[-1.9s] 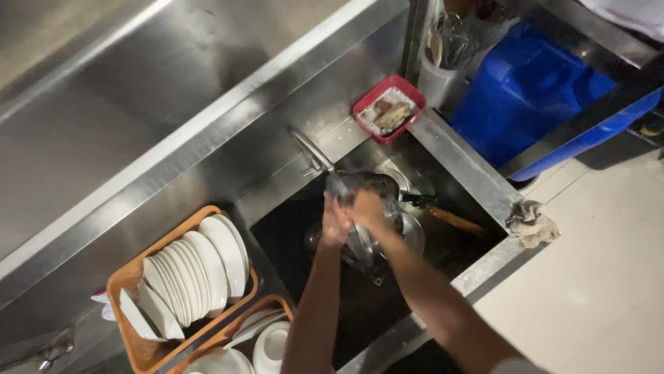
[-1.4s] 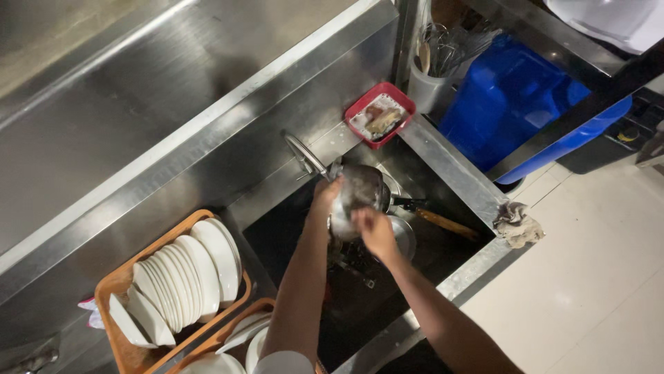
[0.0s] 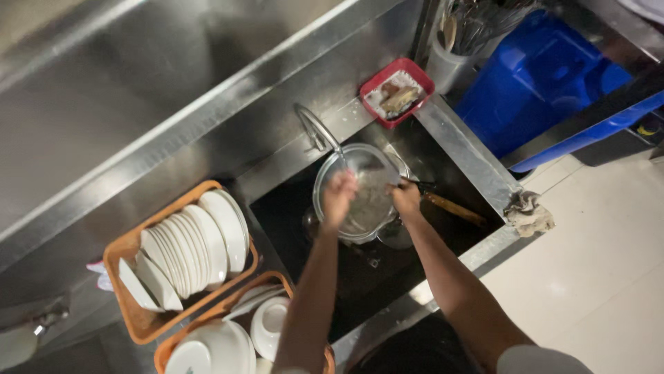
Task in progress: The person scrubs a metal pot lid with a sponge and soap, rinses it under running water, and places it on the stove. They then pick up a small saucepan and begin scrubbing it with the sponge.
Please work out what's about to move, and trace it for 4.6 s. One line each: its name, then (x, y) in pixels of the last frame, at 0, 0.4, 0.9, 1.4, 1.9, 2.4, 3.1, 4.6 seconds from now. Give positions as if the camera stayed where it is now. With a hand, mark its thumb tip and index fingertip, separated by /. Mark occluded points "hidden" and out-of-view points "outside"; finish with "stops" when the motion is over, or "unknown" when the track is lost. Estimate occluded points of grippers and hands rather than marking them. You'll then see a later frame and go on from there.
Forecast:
metal pot: (358, 193) (368, 184) (372, 182) (363, 186) (360, 188) (360, 183) (337, 205) (356, 197)
left hand: (345, 177)/(351, 172) (347, 139)/(349, 153) (335, 155)/(327, 154) (333, 168)/(330, 175) (308, 187)/(321, 195) (306, 185)/(317, 188) (335, 188)/(332, 180) (328, 184)/(325, 195)
right hand: (385, 191)/(387, 185) (403, 198)/(405, 199) (411, 196)/(411, 199) (356, 192)/(357, 194) (354, 188)/(355, 185) (352, 186)/(357, 182) (356, 179)/(357, 179) (351, 152)/(347, 160)

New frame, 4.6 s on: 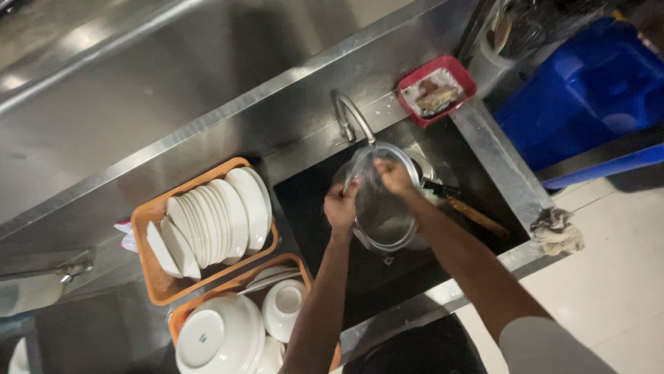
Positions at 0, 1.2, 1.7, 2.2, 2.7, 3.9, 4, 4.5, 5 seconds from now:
metal pot: (382, 197) (395, 194) (388, 191) (386, 190) (382, 200) (366, 189) (371, 186) (380, 210) (389, 180)
left hand: (358, 181)/(353, 192) (375, 160)/(363, 166) (352, 198)/(346, 202) (349, 200)/(343, 209) (343, 209)/(337, 214) (384, 199)/(379, 197) (386, 195)/(382, 181) (380, 156)/(377, 159) (355, 200)/(348, 189)
right hand: (381, 152)/(376, 160) (371, 231)/(373, 223) (381, 161)/(377, 158) (374, 159)/(375, 158) (362, 169)/(364, 168) (380, 160)/(374, 170) (393, 168)/(384, 177) (400, 215)/(402, 231) (450, 185)/(422, 183)

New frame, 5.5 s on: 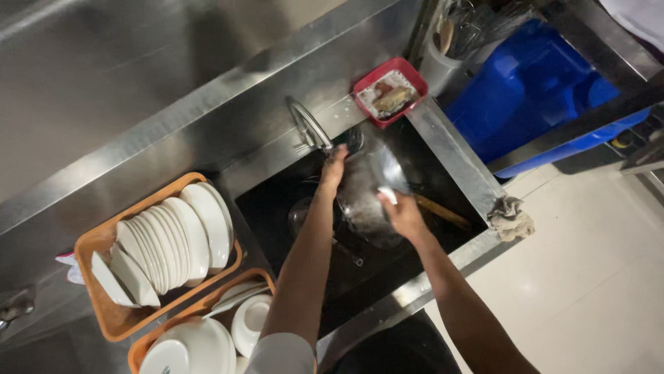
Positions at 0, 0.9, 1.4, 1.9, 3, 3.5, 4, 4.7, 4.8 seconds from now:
metal pot: (371, 193) (355, 198) (330, 187) (365, 195) (344, 190) (352, 199) (332, 199) (346, 195) (345, 195)
left hand: (337, 146)/(343, 150) (310, 187)/(314, 199) (339, 204)/(332, 210) (338, 153)/(334, 160) (308, 202)/(307, 207) (314, 211)/(310, 214) (299, 212)/(301, 220) (347, 157)/(343, 151) (343, 151)/(335, 151)
right hand: (383, 193)/(387, 181) (335, 177)/(330, 167) (329, 153)/(329, 161) (339, 207)/(345, 186) (333, 215)/(330, 208) (335, 205)/(338, 200) (339, 199)/(341, 197) (367, 187)/(365, 206) (366, 194)/(366, 212)

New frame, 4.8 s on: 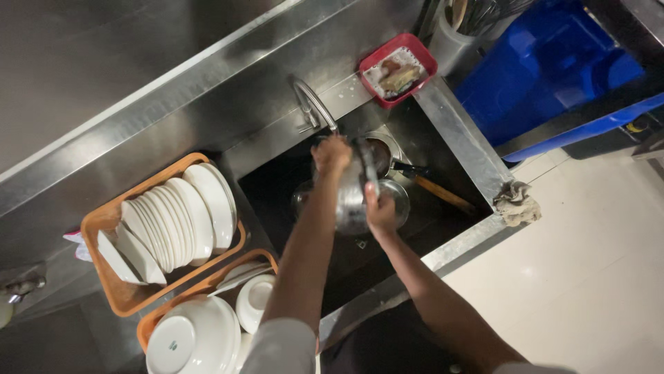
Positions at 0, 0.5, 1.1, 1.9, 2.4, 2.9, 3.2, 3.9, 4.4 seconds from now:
metal pot: (348, 187) (356, 170) (361, 192) (357, 233) (368, 245) (391, 235) (393, 231) (409, 221) (390, 247)
left hand: (345, 143)/(336, 142) (347, 197)/(324, 184) (339, 124)/(336, 132) (324, 164)/(315, 151) (351, 206)/(336, 210) (354, 227)/(350, 237) (358, 233)/(359, 230) (376, 228)/(379, 229) (376, 240)/(379, 243)
right hand: (369, 186)/(368, 204) (405, 166)/(389, 164) (369, 193)/(374, 188) (354, 208)/(349, 197) (376, 212)/(384, 190) (421, 236)/(435, 210) (417, 272)/(436, 229) (417, 268)/(466, 222) (404, 271)/(438, 239)

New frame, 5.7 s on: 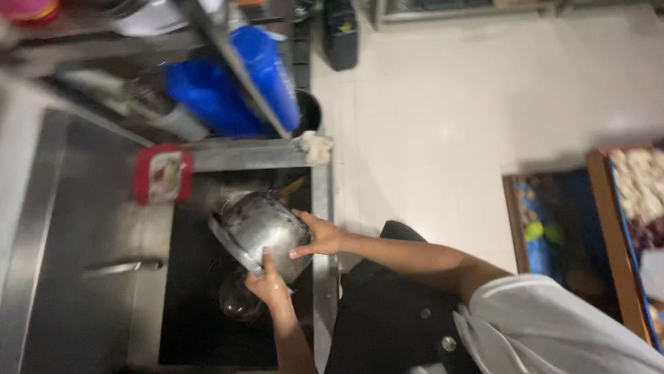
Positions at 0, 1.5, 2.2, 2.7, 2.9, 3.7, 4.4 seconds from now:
metal pot: (261, 237) (571, 44) (503, 47) (515, 105) (483, 122) hidden hidden
metal spatula: hidden hidden outside outside outside (511, 124) (519, 110)
left hand: (265, 243)/(260, 240) (529, 82)/(539, 83) (480, 85)/(493, 77) (477, 84)/(477, 73) (454, 124)/(448, 115) (458, 221)/(443, 225) (569, 85)/(559, 89)
right hand: (289, 256)/(294, 209) (569, 107)/(581, 86) (510, 102)/(512, 90) (513, 129)/(513, 121) (485, 140)/(485, 133) (437, 141)/(440, 139) (611, 119)/(611, 120)

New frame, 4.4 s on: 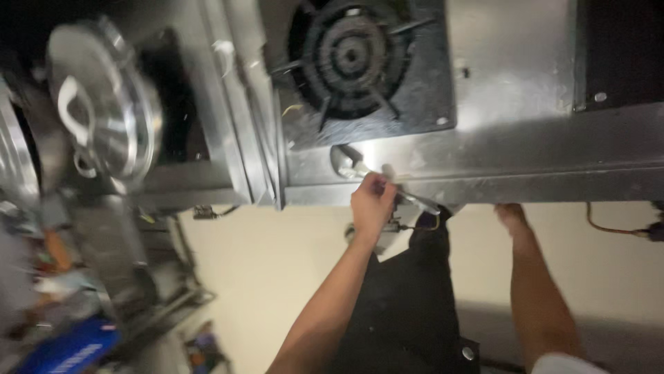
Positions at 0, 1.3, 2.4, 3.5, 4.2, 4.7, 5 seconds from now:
metal spatula: (379, 182) (521, 1) (343, 136) (359, 163) (313, 267) outside outside
long metal tongs: (259, 130) (259, 130) (259, 130) outside (246, 210) outside outside
left hand: (391, 184)/(385, 184) (394, 152)/(397, 149) (334, 115)/(349, 122) (346, 159)/(360, 153) (308, 286)/(314, 276) outside outside
right hand: (483, 192)/(488, 188) (517, 48)/(526, 51) (480, 13)/outside outside (312, 198)/(312, 189) outside outside

